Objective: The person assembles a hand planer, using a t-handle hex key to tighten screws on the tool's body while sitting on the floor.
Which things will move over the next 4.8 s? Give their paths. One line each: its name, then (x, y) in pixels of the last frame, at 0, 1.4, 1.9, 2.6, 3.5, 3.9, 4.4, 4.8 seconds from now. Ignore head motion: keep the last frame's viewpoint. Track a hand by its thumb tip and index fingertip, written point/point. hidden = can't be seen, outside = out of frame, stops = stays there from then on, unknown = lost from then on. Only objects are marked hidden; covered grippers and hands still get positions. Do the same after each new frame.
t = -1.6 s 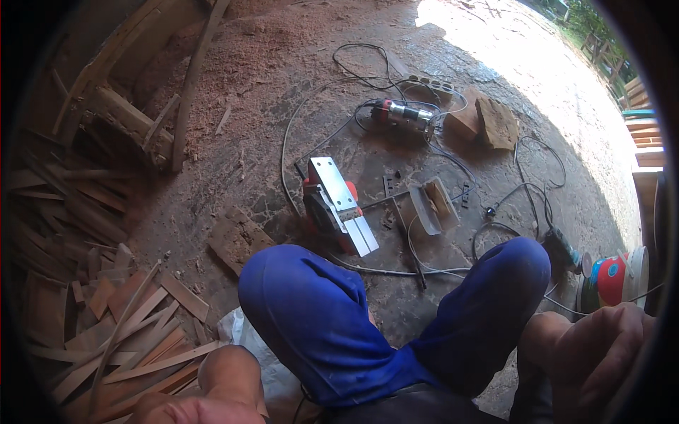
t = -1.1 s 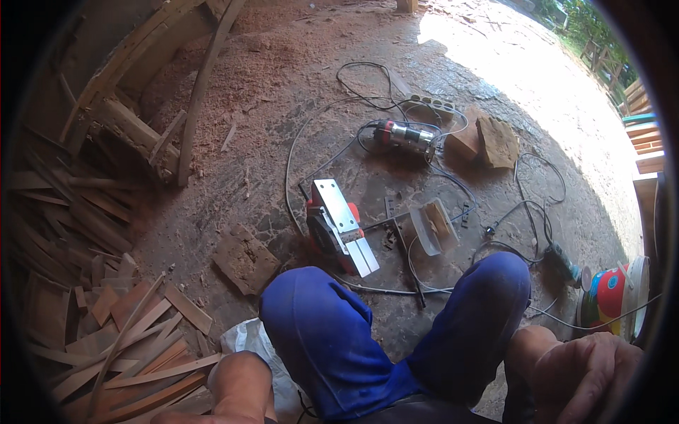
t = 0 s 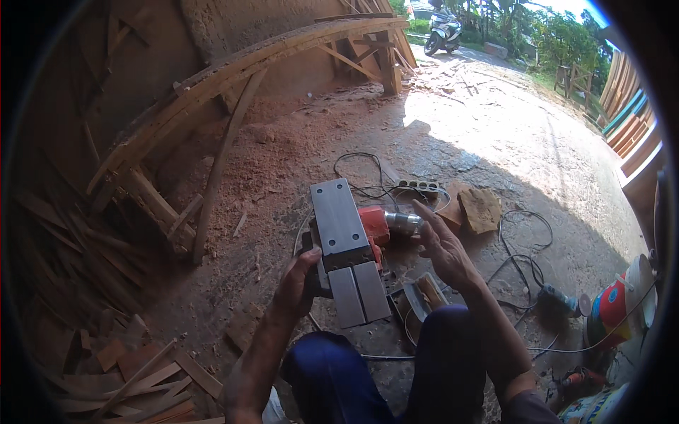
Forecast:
red electric hand planer with silver sole plate: (348, 250) (420, 303) (422, 305) (424, 315) (425, 294) (427, 297) (429, 307) (429, 305)
left hand: (316, 257)/(336, 255) (378, 299)/(377, 303) (391, 301)/(386, 305) (387, 298)/(387, 302) (379, 277)/(384, 279) (385, 285)/(391, 276) (382, 302)/(387, 299) (388, 298)/(387, 307)
right hand: (425, 230)/(415, 208) (455, 274)/(449, 265) (455, 283)/(447, 284) (432, 289)/(400, 289) (453, 276)/(449, 280) (456, 272)/(445, 267) (416, 303)/(395, 268) (506, 285)/(487, 281)

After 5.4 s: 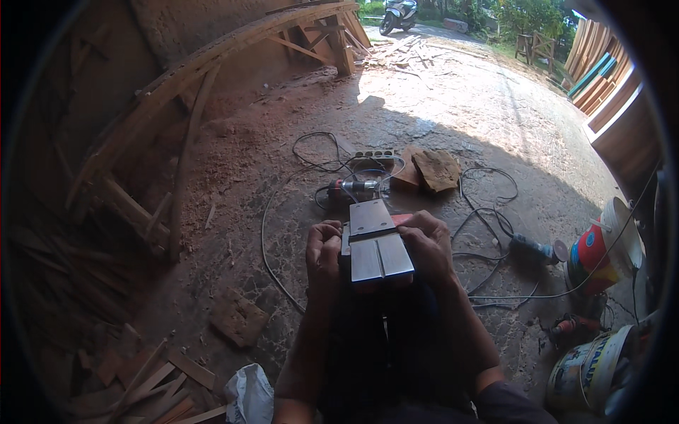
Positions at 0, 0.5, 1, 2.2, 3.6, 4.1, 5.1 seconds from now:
red electric hand planer with silver sole plate: (376, 242) (375, 237) (377, 237) (375, 236) (375, 235) (373, 247) (379, 270)
left hand: (335, 241)/(338, 234) (342, 233)/(345, 219) (343, 229)/(348, 219) (344, 229)/(347, 217) (342, 227)/(347, 215) (337, 238)/(336, 225) (343, 287)/(335, 261)
right hand: (403, 228)/(401, 232) (400, 221)/(396, 225) (402, 222)/(398, 226) (400, 220)/(396, 225) (401, 220)/(398, 225) (403, 240)/(400, 240) (396, 276)/(395, 269)

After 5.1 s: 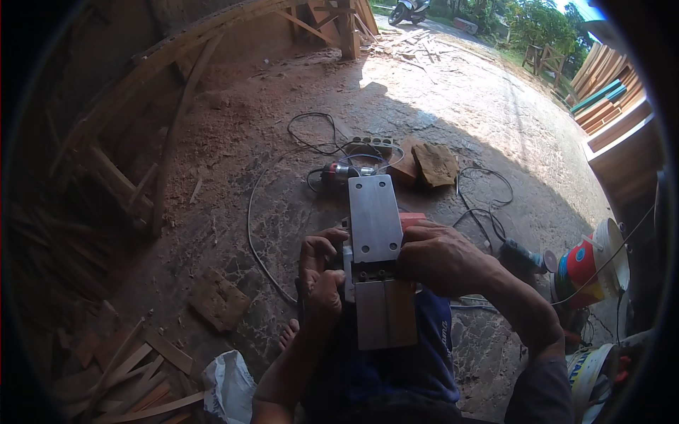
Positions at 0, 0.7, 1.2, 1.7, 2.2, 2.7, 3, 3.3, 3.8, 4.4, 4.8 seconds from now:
red electric hand planer with silver sole plate: (380, 265) (380, 264) (379, 263) (380, 264) (378, 259) (379, 232) (375, 226) stops
left hand: (339, 280)/(332, 251) (338, 277)/(334, 253) (339, 275)/(334, 253) (339, 275)/(334, 252) (339, 269)/(336, 249) (338, 225)/(341, 214) stops
right hand: (398, 273)/(397, 265) (405, 270)/(396, 262) (402, 269)/(391, 262) (378, 274)/(372, 264) (387, 263)/(382, 254) (415, 210)/(409, 213) (409, 207)/(402, 210) (406, 204)/(399, 209) (495, 214)/(422, 241) (403, 211)/(398, 214) (405, 209)/(401, 214)

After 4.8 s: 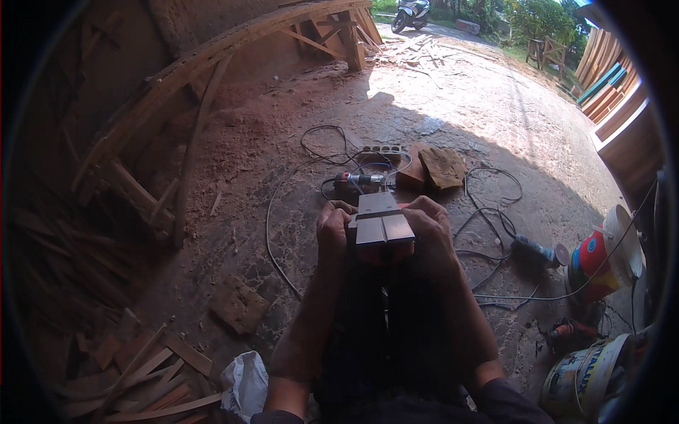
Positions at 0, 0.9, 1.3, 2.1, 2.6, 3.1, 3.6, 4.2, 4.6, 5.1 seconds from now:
left hand: (346, 222)/(351, 215) (347, 220)/(351, 214) (346, 215)/(351, 212) (351, 215)/(354, 209) (353, 212)/(353, 206) (354, 212)/(352, 206) (354, 210)/(352, 205) (355, 210)/(352, 207) (356, 211)/(354, 206) (353, 219)/(354, 222)

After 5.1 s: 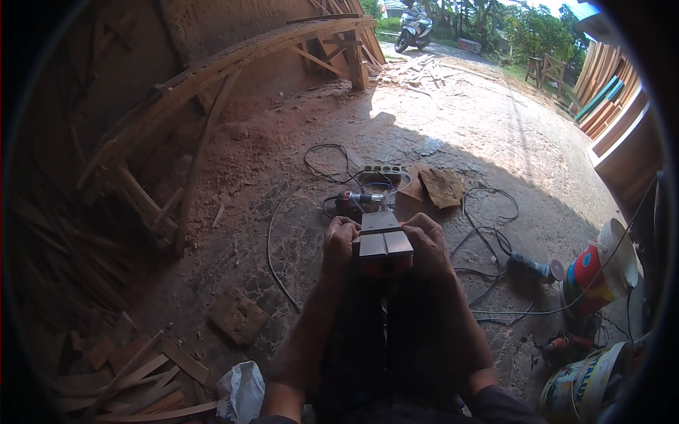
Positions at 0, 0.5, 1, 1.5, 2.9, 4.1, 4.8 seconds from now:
right hand: (406, 227)/(404, 231) (404, 228)/(401, 232) (400, 227)/(398, 232) (403, 228)/(401, 231) (413, 216)/(402, 217) (413, 219)/(402, 220) (389, 214)/(373, 226)

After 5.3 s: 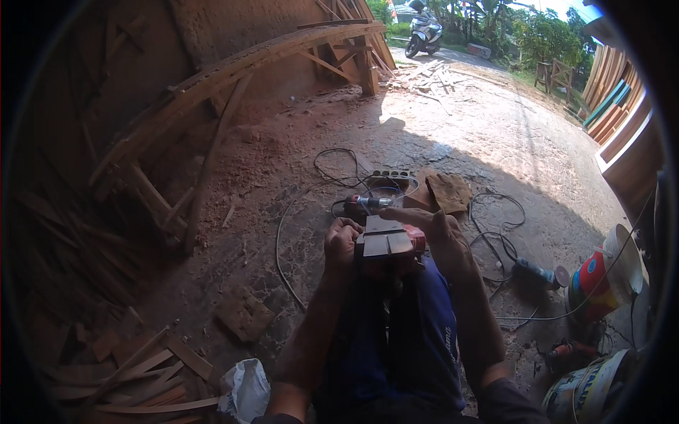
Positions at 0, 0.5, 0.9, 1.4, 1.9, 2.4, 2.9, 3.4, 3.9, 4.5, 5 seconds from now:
red electric hand planer with silver sole plate: (387, 242) (387, 241) (383, 241) (391, 241) (387, 244) (365, 285) (362, 285) (364, 281) (372, 279) (380, 276) (387, 274)
black T-handle hex key: hidden hidden hidden hidden hidden hidden hidden hidden hidden (498, 182) (441, 215)
left hand: (356, 234)/(358, 230) (355, 236)/(358, 231) (352, 235)/(355, 231) (361, 236)/(363, 237) (355, 242)/(352, 242) (326, 301)/(322, 290) (323, 298)/(317, 280) (326, 306)/(319, 285) (336, 303)/(328, 281) (346, 302)/(339, 279) (350, 299)/(346, 276)
right hand: (440, 211)/(396, 215) (438, 213)/(414, 211) (433, 216)/(412, 214) (442, 215)/(419, 213) (446, 243)/(439, 247) (424, 308)/(427, 305) (383, 318)/(383, 311) (399, 325)/(395, 322) (412, 293)/(405, 290) (495, 198)/(490, 182) (448, 224)/(429, 208)

